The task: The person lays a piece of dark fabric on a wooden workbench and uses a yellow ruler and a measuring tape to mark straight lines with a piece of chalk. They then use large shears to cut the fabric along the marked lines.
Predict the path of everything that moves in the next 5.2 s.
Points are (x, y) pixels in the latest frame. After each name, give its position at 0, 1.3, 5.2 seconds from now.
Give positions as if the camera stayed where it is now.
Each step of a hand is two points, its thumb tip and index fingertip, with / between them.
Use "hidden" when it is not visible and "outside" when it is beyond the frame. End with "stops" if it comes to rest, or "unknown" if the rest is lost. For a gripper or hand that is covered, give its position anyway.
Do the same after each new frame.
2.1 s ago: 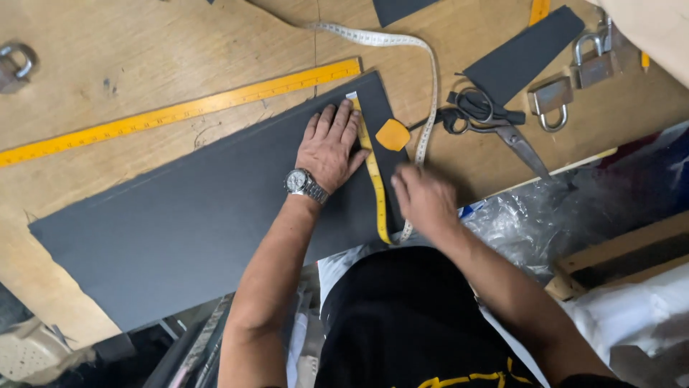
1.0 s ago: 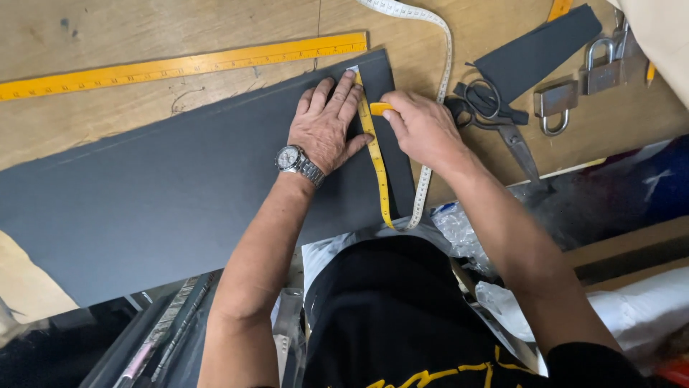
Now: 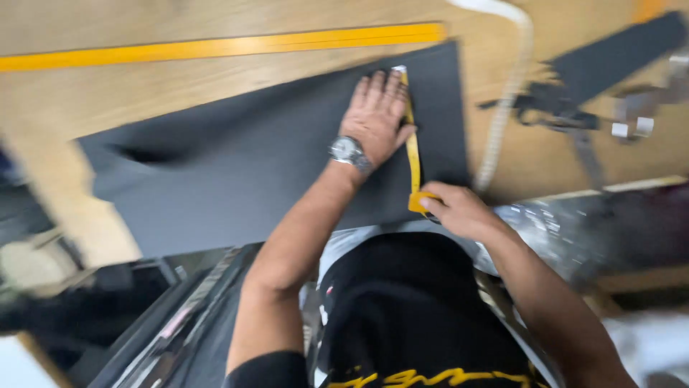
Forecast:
large dark gray fabric piece: (269, 162) (229, 181) (285, 164)
yellow tailor's chalk: (423, 202) (423, 98) hidden
yellow and white measuring tape: (484, 178) (373, 205) (373, 205)
left hand: (415, 130)/(405, 85) (153, 195)/(147, 190) (96, 161)/(86, 153)
right hand: (424, 200)/(420, 199) (436, 98)/(440, 94) unknown

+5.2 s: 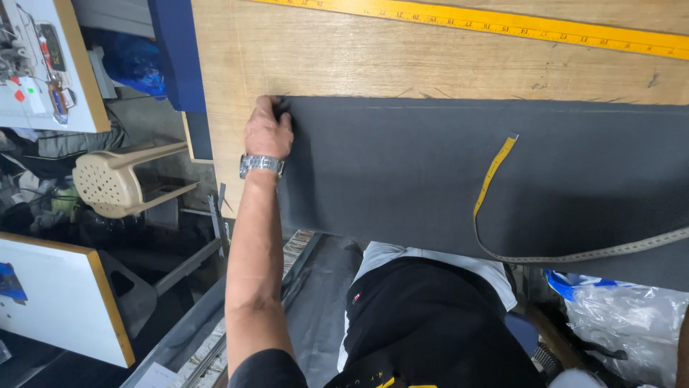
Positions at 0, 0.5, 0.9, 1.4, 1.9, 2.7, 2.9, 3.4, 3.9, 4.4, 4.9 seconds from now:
yellow tailor's chalk: hidden outside outside outside outside outside outside outside (470, 221) (468, 226) (477, 206)
yellow and white measuring tape: (581, 255) (581, 255) (581, 255) (581, 255) (581, 255) (581, 255) (600, 232) (636, 253) (540, 209) (539, 223) (563, 256)
metal padlock: outside outside outside outside (299, 74) (283, 81) stops
left hand: (286, 115)/(277, 104) (323, 126)/(288, 97) (334, 77)/(316, 47) outside (300, 91)/(292, 68) (506, 179)/(480, 165) (501, 176)/(495, 182) (559, 235)/(564, 233) (429, 165)/(434, 168) (478, 167)/(472, 172) (483, 151)/(501, 120)

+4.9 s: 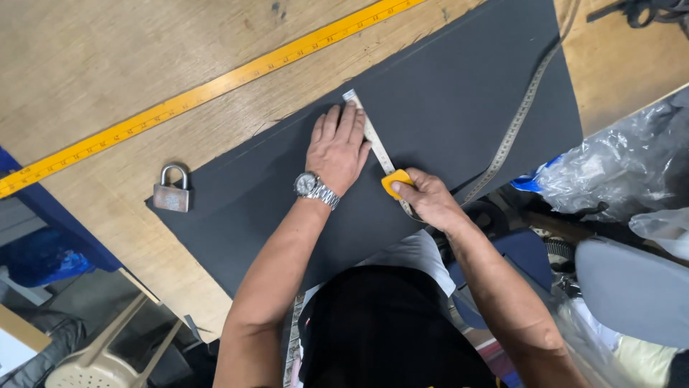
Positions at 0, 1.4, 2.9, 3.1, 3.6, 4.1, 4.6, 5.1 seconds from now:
yellow tailor's chalk: (397, 183) (403, 172) hidden (403, 160) (322, 252) (278, 251) (236, 208) (233, 210)
yellow and white measuring tape: (490, 172) (492, 192) (509, 178) (512, 177) (419, 189) (389, 180) stops
left hand: (369, 140)/(361, 110) (374, 139)/(362, 113) (373, 150)/(358, 115) (375, 152)/(356, 115) (286, 210)/(263, 187) (253, 217)/(232, 193) stops
right hand: (392, 187)/(393, 193) (402, 179)/(404, 168) (388, 130)/(386, 127) (408, 163)/(408, 155) (322, 251)/(321, 247) (283, 251)/(281, 246) (249, 203)/(245, 199) (249, 205)/(252, 204)

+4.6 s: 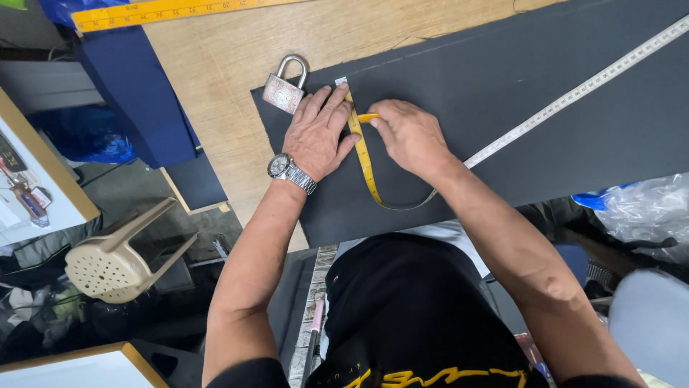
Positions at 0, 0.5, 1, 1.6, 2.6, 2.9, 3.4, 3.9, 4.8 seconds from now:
yellow tailor's chalk: (368, 117) (360, 120) (372, 120) (649, 110) outside stops
yellow and white measuring tape: (501, 143) (497, 143) (510, 134) (570, 104) hidden hidden hidden hidden hidden
long yellow ruler: (188, 8) (188, 8) (188, 8) (188, 8) (188, 8) (188, 8) outside outside (519, 104)
metal padlock: (285, 87) (285, 87) (285, 87) (285, 87) (285, 87) (299, 79) (300, 83) (292, 84) (292, 84)
left hand: (358, 138)/(349, 106) (358, 139)/(349, 106) (360, 136)/(351, 103) (486, 181)/(471, 163) outside (330, 93)/(301, 71) (311, 105)/(279, 78) (255, 121)/(225, 98) (347, 153)/(331, 139)
right hand: (375, 118)/(370, 113) (371, 121)/(371, 122) (387, 128)/(383, 125) (652, 116)/(653, 114) outside (661, 31)/outside outside (640, 66)/(623, 50) (633, 77)/(675, 44)

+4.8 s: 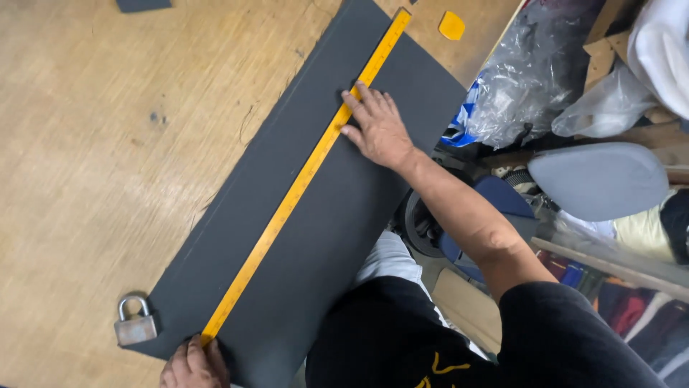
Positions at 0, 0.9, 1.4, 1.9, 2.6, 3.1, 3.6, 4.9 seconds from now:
yellow tailor's chalk: (452, 26) (334, 190) (156, 217) stops
long yellow ruler: (282, 213) (285, 211) (291, 199) (287, 205) (277, 218) (288, 221) (286, 223) (285, 210)
left hand: (212, 337)/(193, 337) (279, 277)/(261, 260) (152, 226)/(136, 226) (223, 334)/(195, 326) (192, 349)/(177, 345) (197, 349)/(181, 345) (200, 349)/(184, 345) (178, 300)/(152, 291)
right hand: (341, 128)/(344, 93) (346, 182)/(346, 176) (349, 106)/(378, 59) (345, 101)/(378, 52) (344, 110)/(378, 55) unknown

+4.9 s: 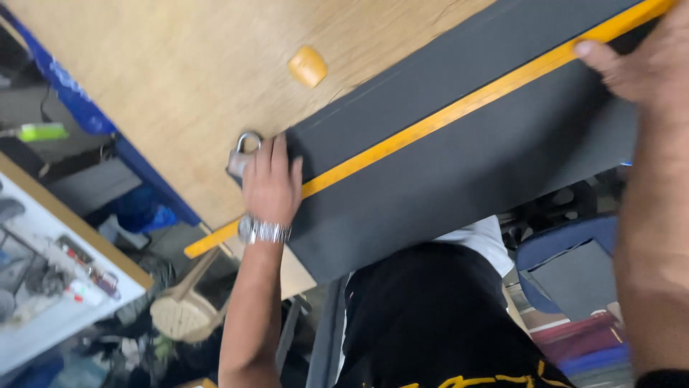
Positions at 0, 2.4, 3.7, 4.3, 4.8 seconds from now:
yellow tailor's chalk: (308, 66) (356, 185) (223, 153) (212, 118) (212, 118)
long yellow ruler: (431, 124) (393, 149) (357, 172) (354, 183) (253, 103)
left hand: (298, 157)/(281, 135) (356, 189)/(349, 184) (216, 158)/(213, 156) (266, 231)/(252, 217) (174, 131)/(147, 120)

